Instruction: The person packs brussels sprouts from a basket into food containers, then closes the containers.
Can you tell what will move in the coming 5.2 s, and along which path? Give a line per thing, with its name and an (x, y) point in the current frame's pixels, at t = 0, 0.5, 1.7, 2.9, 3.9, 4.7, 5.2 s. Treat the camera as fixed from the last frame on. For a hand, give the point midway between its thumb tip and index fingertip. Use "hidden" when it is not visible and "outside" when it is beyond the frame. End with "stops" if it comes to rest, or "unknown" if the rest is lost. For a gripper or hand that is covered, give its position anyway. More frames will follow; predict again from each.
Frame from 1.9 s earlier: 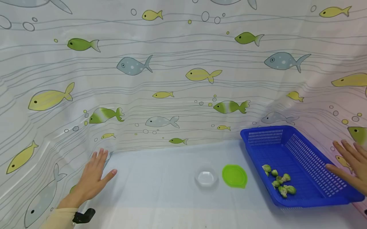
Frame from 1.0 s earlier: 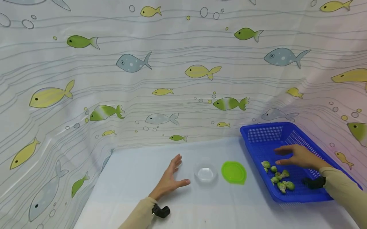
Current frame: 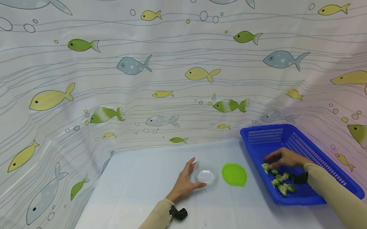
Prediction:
green brussels sprout: (265, 167) (266, 166) (263, 147) (236, 145) (208, 163) (202, 167) (202, 169)
right hand: (265, 165) (264, 168) (262, 149) (234, 146) (205, 164) (199, 169) (199, 170)

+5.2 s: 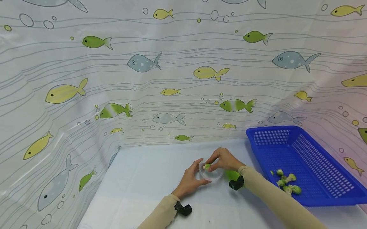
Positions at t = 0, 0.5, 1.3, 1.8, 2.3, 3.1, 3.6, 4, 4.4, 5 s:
right hand: (204, 168) (204, 170) (204, 172) (208, 166) (227, 151) (266, 144) (272, 162) (276, 170) (279, 171) (278, 173)

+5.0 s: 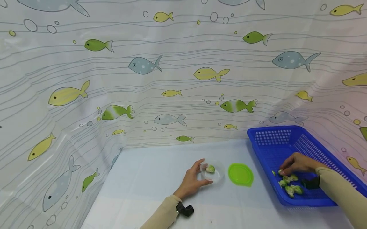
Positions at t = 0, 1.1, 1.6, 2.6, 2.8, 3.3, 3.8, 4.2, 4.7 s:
small green brussels sprout: (281, 172) (280, 170) (280, 169) (277, 157) (275, 154) (261, 151) (247, 153) (239, 153) (227, 155)
right hand: (280, 173) (277, 171) (277, 170) (274, 160) (272, 156) (259, 152) (245, 154) (237, 155) (225, 157)

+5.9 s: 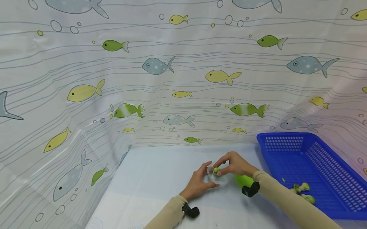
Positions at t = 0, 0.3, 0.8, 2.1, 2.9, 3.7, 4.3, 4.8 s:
right hand: (213, 172) (211, 176) (210, 178) (209, 178) (226, 167) (269, 161) (281, 179) (281, 182)

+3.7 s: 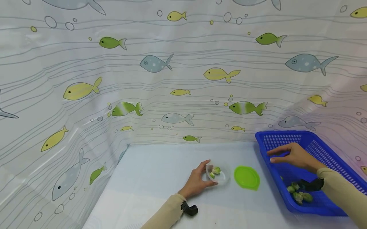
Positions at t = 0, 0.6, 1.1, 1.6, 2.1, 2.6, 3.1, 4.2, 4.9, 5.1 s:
pale brussels sprout: (282, 178) (282, 178) hidden hidden hidden hidden hidden (280, 175) (278, 168) (277, 166)
right hand: (267, 159) (279, 177) (279, 180) (277, 180) (276, 179) (277, 181) (276, 177) (275, 179) (274, 171) (274, 169)

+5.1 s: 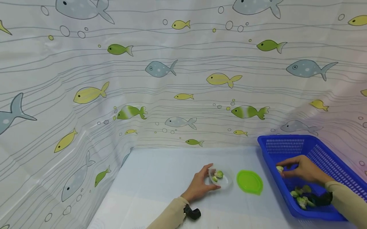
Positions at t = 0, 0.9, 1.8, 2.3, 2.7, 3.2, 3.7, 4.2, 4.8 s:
pale brussels sprout: (280, 169) (276, 161) (255, 158) (242, 161) (233, 160) (226, 166) (225, 170) (225, 172) (225, 175)
right hand: (277, 172) (274, 163) (253, 160) (239, 164) (229, 163) (222, 169) (221, 173) (221, 176) (221, 179)

